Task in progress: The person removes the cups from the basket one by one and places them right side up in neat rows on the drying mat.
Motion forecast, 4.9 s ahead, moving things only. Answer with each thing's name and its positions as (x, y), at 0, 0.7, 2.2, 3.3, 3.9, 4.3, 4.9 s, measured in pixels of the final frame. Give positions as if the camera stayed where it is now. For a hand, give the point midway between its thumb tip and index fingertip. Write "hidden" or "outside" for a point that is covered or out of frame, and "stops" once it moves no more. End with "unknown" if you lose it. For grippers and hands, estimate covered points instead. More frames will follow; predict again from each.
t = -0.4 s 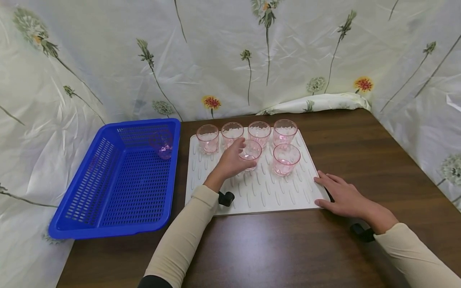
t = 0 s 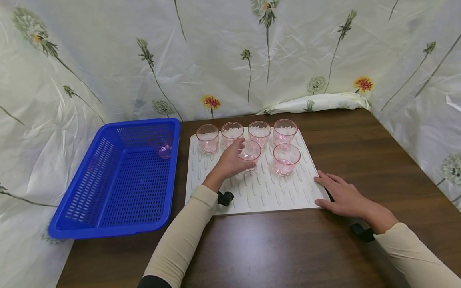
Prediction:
left hand: (258, 150) (259, 145) (181, 157) (167, 145) (175, 138) stops

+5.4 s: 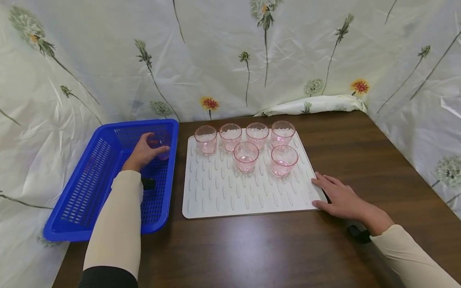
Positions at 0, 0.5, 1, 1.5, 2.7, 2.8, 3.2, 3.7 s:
clear pink plastic cup: (160, 146) (143, 144) (151, 126) (191, 119) (212, 144) (210, 144) (211, 149) hidden
left hand: (171, 140) (156, 136) (159, 120) (201, 116) (222, 139) (221, 139) (221, 144) unknown

